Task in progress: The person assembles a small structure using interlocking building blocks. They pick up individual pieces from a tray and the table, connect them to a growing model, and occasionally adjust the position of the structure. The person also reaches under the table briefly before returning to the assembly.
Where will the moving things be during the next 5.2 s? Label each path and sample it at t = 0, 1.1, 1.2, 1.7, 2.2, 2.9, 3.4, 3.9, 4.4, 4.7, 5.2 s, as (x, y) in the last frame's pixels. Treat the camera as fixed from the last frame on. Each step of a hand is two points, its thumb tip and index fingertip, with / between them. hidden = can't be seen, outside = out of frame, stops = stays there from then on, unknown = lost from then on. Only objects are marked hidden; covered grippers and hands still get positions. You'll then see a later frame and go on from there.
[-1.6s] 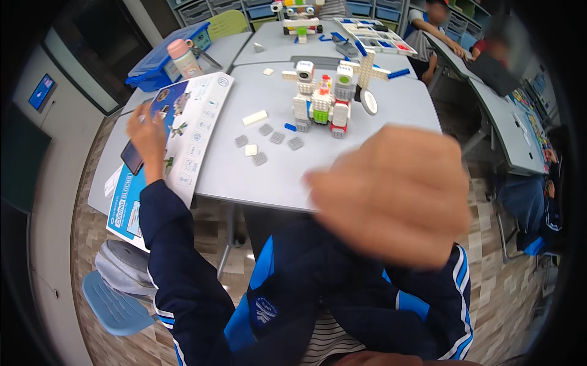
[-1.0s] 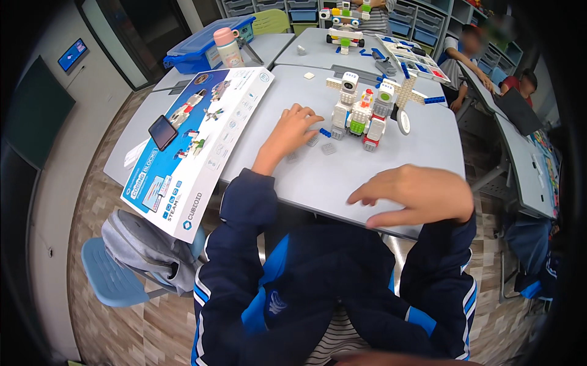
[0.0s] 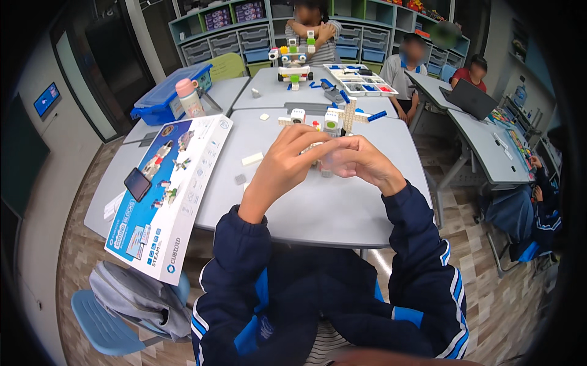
white building-block robot model: (316, 133) (320, 145) (320, 144) (321, 145) (321, 146) (320, 147) (314, 145) stops
left hand: (312, 153)/(334, 139) (351, 112)/(349, 101) (352, 111)/(348, 102) (350, 107)/(346, 100) (352, 107)/(348, 100) (353, 107)/(347, 101) (340, 103)/(319, 88) (259, 140)/(252, 139) (263, 169)/(255, 162) (263, 163)/(259, 155) (328, 215)/(328, 202)
right hand: (333, 153)/(321, 154) (358, 102)/(361, 97) (357, 101)/(360, 97) (353, 99)/(360, 94) (353, 99)/(362, 93) (376, 87)/(377, 85) (383, 95)/(386, 94) (389, 122)/(394, 118) (383, 138)/(385, 131) (369, 152)/(373, 148) (359, 138)/(367, 141)

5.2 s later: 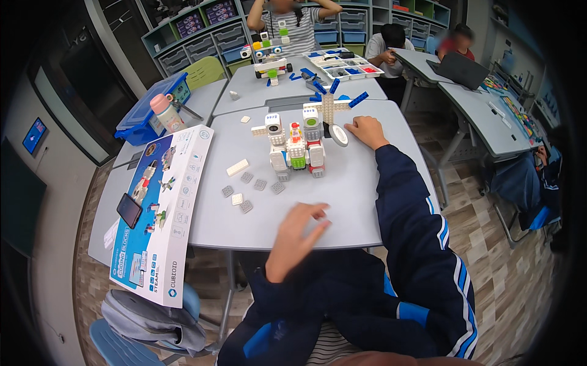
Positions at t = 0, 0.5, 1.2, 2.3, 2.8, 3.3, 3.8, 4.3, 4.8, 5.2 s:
white compartment tray of parts: (344, 65) (344, 65) (335, 67) (358, 86) (371, 106) (375, 122) (372, 130) stops
round light-blue piece: (343, 97) (343, 97) (343, 97) (343, 97) (343, 97) (349, 225) (259, 197) stops
left hand: (321, 220)/(320, 206) (342, 242)/(340, 227) (345, 247)/(344, 232) (339, 240)/(338, 229) (336, 239)/(335, 228) (360, 226)/(362, 207) (277, 199)/(273, 184) (272, 200)/(266, 180) (275, 195)/(269, 181) (275, 198)/(270, 184)
right hand: (348, 127)/(358, 128) (361, 88)/(360, 79) (355, 83)/(356, 78) (365, 115)/(366, 108) (375, 141)/(373, 136) (381, 170)/(377, 162) (398, 149)/(392, 142) (388, 123)/(390, 120) (382, 121)/(386, 119) (381, 124)/(387, 118)

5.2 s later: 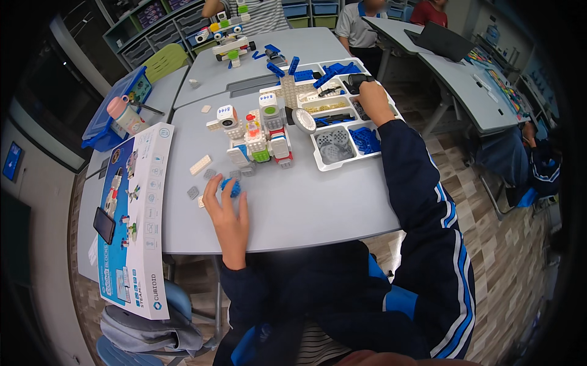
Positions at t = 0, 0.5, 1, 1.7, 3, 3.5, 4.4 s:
left hand: (242, 196)/(234, 182) (240, 197)/(233, 184) (242, 197)/(234, 183) (279, 87)/(278, 77) (284, 81)/(284, 77) (283, 83)/(281, 79) (279, 83)/(280, 77)
right hand: (356, 99)/(363, 93) (360, 86)/(361, 86) (362, 71)/(353, 72) (299, 91)/(303, 86) (291, 86)/(294, 80) (365, 81)/(366, 78) (376, 100)/(378, 95)

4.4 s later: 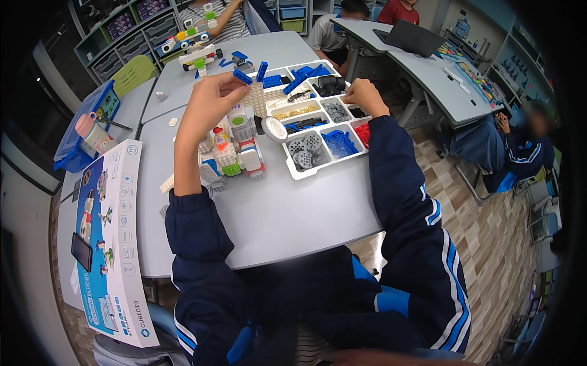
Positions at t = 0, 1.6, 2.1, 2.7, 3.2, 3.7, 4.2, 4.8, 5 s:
tiny yellow connector: hidden (349, 85) (334, 73) (258, 81) (256, 82) hidden hidden hidden hidden
right hand: (347, 101)/(349, 96) (353, 92)/(353, 91) (339, 75)/(336, 73) (266, 83)/(267, 78) (260, 84)/(266, 81) (256, 83)/(266, 81) (255, 82)/(262, 80) (250, 90)/(257, 89) (286, 90)/(289, 90)

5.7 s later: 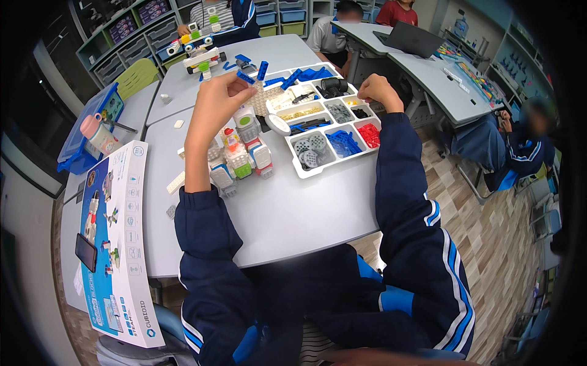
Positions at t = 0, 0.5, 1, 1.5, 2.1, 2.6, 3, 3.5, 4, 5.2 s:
tiny black connector pin: hidden hidden hidden (281, 86) (255, 86) stops
right hand: (361, 99)/(362, 96) (367, 110)/(370, 103) (361, 96)/(367, 88) (286, 81)/(289, 82) (258, 91)/(261, 86) (258, 90)/(262, 87) (259, 89)/(265, 86) (256, 92)/(268, 90) (262, 91)/(265, 84) (253, 93)/(265, 91)

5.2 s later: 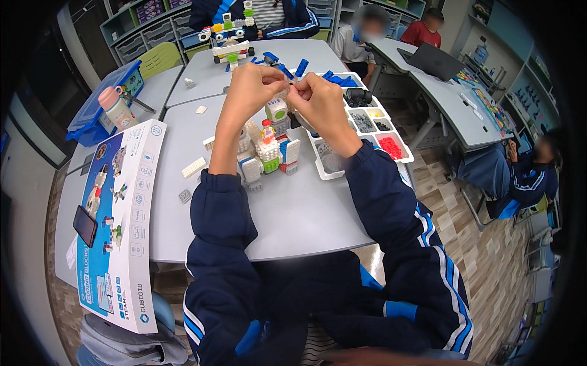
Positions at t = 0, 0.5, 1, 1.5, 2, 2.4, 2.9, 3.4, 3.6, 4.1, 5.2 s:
tiny black connector pin: (292, 83) (290, 83) (289, 83) (287, 83) (288, 83) (327, 85) hidden hidden hidden hidden hidden
left hand: (283, 84)/(282, 80) (285, 84)/(282, 79) (285, 84)/(282, 79) (278, 84)/(279, 79) (280, 84)/(280, 79) (284, 88)/(281, 83) (294, 93)/(277, 91) stops
right hand: (288, 89)/(300, 90) (289, 88)/(297, 89) (290, 85)/(295, 89) (291, 84)/(293, 87) (287, 89)/(294, 86) (334, 82)/(334, 84) (393, 103)/(389, 105) (389, 120)/(385, 118) (387, 115)/(385, 114) (331, 114)/(326, 112) (317, 114)/(315, 115)

